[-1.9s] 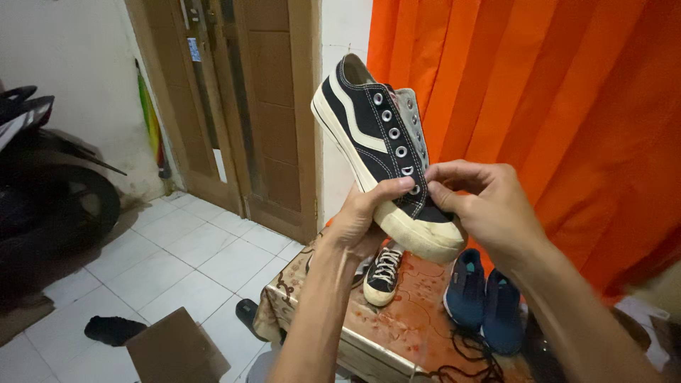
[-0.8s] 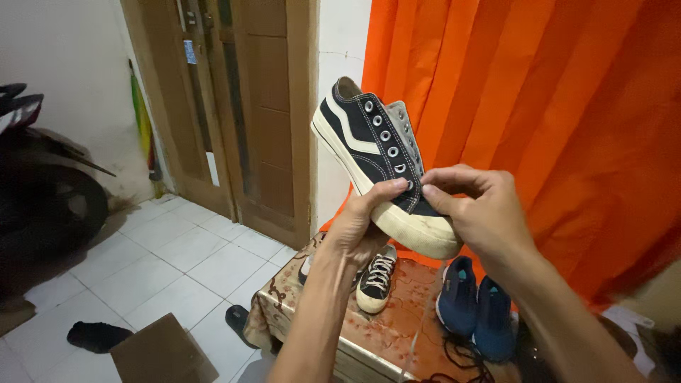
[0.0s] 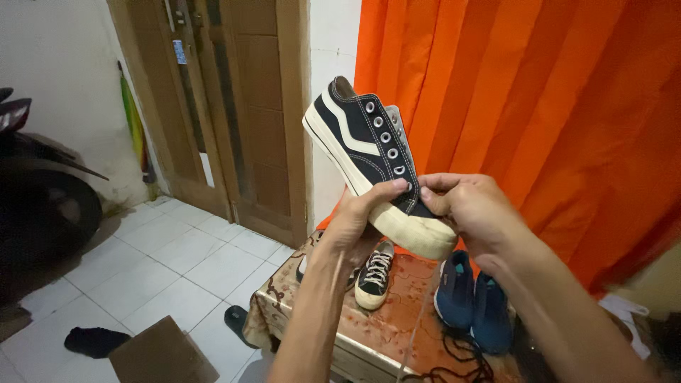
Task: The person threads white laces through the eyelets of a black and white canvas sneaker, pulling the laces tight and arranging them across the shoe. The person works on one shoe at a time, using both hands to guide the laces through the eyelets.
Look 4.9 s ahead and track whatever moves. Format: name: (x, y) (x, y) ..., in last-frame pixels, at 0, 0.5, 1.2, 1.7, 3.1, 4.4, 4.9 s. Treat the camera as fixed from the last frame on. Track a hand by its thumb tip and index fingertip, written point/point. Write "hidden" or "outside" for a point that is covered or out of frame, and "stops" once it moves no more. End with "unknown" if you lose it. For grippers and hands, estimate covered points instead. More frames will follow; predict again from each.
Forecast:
black and white canvas sneaker: (380, 168) (377, 165) (381, 172) (383, 177) (404, 170) (410, 166) (412, 168)
white shoelace: (422, 309) (420, 316) (423, 321) (425, 320) (442, 309) (444, 315) (442, 318)
left hand: (401, 186)/(395, 167) (404, 192)/(396, 169) (402, 194)/(402, 180) (405, 200)/(379, 169) (393, 186)/(396, 161) (398, 190)/(393, 151) (400, 185)/(390, 148)

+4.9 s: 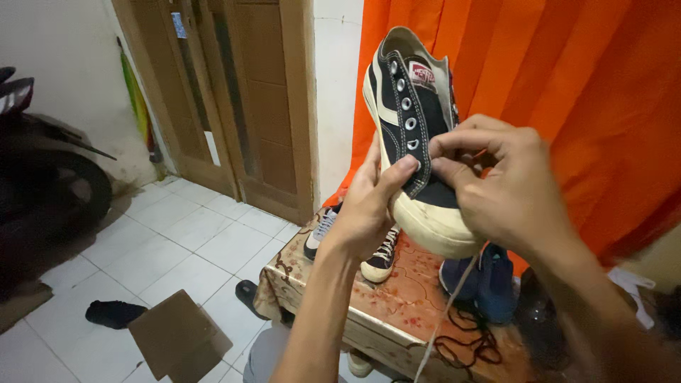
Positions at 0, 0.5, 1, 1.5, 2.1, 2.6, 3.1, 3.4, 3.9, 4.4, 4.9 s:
black and white canvas sneaker: (424, 141) (425, 144) (443, 138) (459, 123) (470, 118) (465, 119) (461, 139) (448, 139) (459, 215) (467, 184) (411, 153)
white shoelace: (453, 298) (448, 300) (442, 295) (452, 296) (456, 292) (455, 291) (458, 287) (451, 282) (414, 164) (425, 205) (456, 296)
left hand: (410, 161)/(399, 122) (412, 149)/(388, 132) (424, 146)/(410, 135) (401, 148)/(400, 149) (397, 147)/(403, 152) (401, 151)/(401, 149) (408, 153)/(417, 146) (416, 155)/(417, 152) (337, 152)/(352, 151) (392, 177)/(373, 166) (398, 154)/(382, 150)
right hand: (435, 159)/(428, 150) (442, 151)/(439, 143) (434, 146)/(433, 137) (432, 143)/(430, 132) (426, 146)/(444, 109) (419, 142)/(440, 118) (433, 146)/(439, 127) (432, 136)/(445, 123) (466, 168)/(478, 154) (463, 178)/(484, 173) (425, 194)/(442, 175)

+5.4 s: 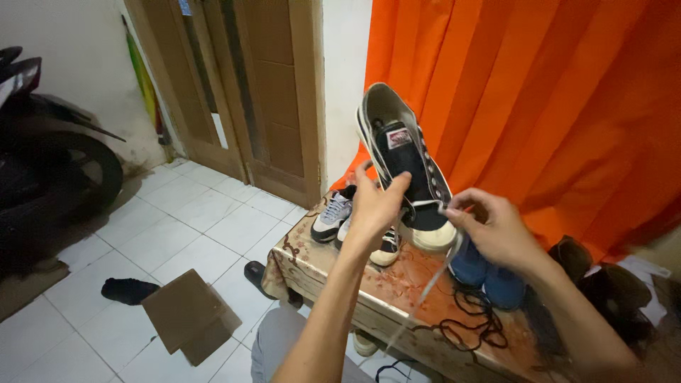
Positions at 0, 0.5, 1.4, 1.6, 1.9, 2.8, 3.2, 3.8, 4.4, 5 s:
black and white canvas sneaker: (406, 165) (437, 199) (455, 212) (469, 223) (455, 220) (388, 253) (407, 264) (410, 255) (299, 253) (314, 255)
white shoelace: (445, 266) (475, 283) (407, 207) (379, 202) (418, 251) (449, 289) (464, 307) (468, 296) (409, 206) (445, 234)
left hand: (406, 175)/(371, 160) (417, 189)/(394, 157) (370, 201)/(371, 190) (305, 184)/(299, 185) (378, 189)/(364, 178) (415, 215)/(414, 232) (425, 261)/(422, 231) (417, 218)/(411, 211) (297, 216)/(292, 217) (311, 224)/(306, 224)
right hand: (449, 211)/(450, 210) (428, 185)/(429, 179) (457, 180)/(472, 199) (470, 183)/(487, 201) (443, 199)/(457, 209) (417, 261)/(415, 255) (434, 251)/(426, 240) (419, 209)/(410, 195) (524, 200)/(521, 198) (566, 171)/(570, 177)

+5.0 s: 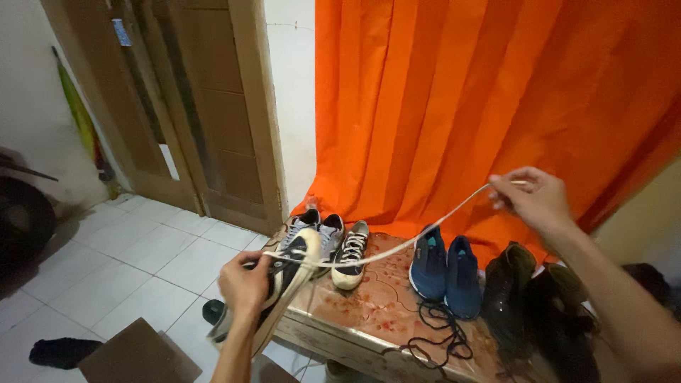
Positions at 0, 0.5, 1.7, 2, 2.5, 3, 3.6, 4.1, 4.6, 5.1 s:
black and white canvas sneaker: (271, 285) (356, 248) (385, 210) (387, 214) (364, 221) (348, 223) (341, 226) (341, 218) (330, 218) (260, 240)
white shoelace: (399, 248) (404, 274) (390, 267) (394, 276) (413, 309) (379, 267) (379, 273) (379, 252) (374, 251) (373, 221)
left hand: (266, 253)/(261, 253) (343, 230)/(332, 214) (342, 225)/(348, 236) (325, 223)/(346, 225) (338, 213)/(366, 207) (339, 210)/(364, 204) (345, 213)/(367, 206) (338, 206)/(364, 196) (338, 204)/(361, 197) (277, 215)/(290, 208)
right hand: (495, 180)/(500, 185) (417, 180)/(412, 188) (414, 174)/(421, 171) (414, 179)/(425, 171) (417, 182)/(423, 183) (387, 199)/(391, 197) (377, 215)/(378, 210) (397, 204)/(408, 204) (380, 222)/(379, 229) (419, 215)/(416, 216)

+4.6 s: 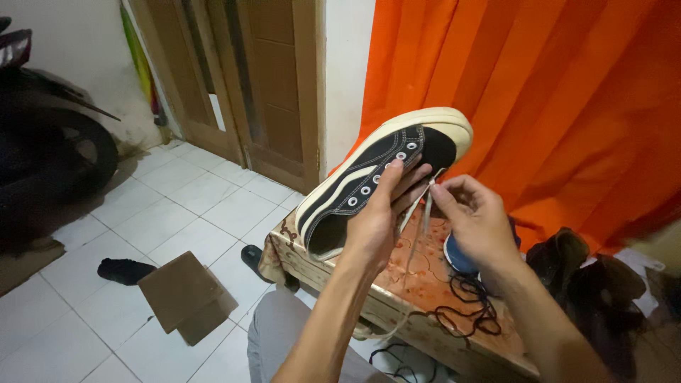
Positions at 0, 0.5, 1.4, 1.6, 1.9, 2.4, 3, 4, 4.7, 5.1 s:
black and white canvas sneaker: (383, 179) (305, 195) (374, 206) (398, 205) (403, 208) (411, 202) (413, 200) (406, 194) stops
white shoelace: (424, 218) (424, 188) (429, 210) (436, 209) (465, 227) (453, 255) (467, 239) (457, 239) (459, 257) (439, 254)
left hand: (395, 164)/(418, 160) (324, 171)/(336, 166) (384, 193)/(405, 192) (405, 190)/(428, 190) (412, 191)/(435, 188) (418, 189)/(445, 187) (430, 182)/(457, 184) (425, 176)/(450, 183) (432, 181)/(450, 211) (428, 181)/(448, 204)
right hand: (435, 189)/(432, 196) (477, 187)/(473, 187) (449, 188)/(443, 173) (444, 186)/(440, 185) (466, 188)/(454, 200) (469, 200)/(459, 191) (475, 197)/(470, 185) (471, 186)/(476, 178) (455, 183)/(454, 176) (453, 179)/(451, 178)

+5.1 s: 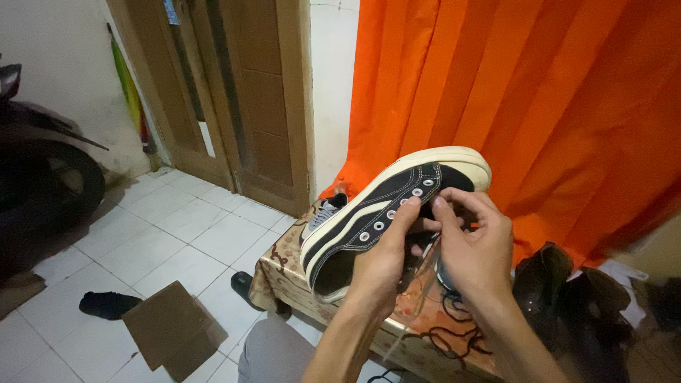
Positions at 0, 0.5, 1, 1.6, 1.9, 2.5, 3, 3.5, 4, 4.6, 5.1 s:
black and white canvas sneaker: (389, 215) (393, 214) (385, 215) (383, 208) (386, 213) (378, 222) (377, 216) (386, 212) (398, 239) (412, 250) (414, 254)
white shoelace: (428, 271) (434, 282) (424, 275) (426, 274) (423, 287) (424, 280) (417, 277) (406, 247) (398, 268) (410, 293) (414, 268)
left hand: (414, 201)/(435, 222) (406, 200)/(434, 209) (404, 205)/(429, 219) (417, 206)/(438, 212) (416, 205)/(439, 217) (417, 210)/(434, 219) (414, 209)/(423, 225) (413, 223)/(410, 229) (414, 245)/(409, 248) (427, 267)/(413, 265) (403, 270)/(393, 256)
right hand: (438, 199)/(436, 198) (436, 200)/(438, 200) (439, 201)/(438, 195) (440, 195)/(438, 181) (438, 194)/(436, 188) (432, 189)/(430, 186) (445, 196)/(449, 192) (443, 224)/(442, 227) (432, 273)/(428, 273) (418, 284)/(427, 289) (435, 264)/(428, 265)

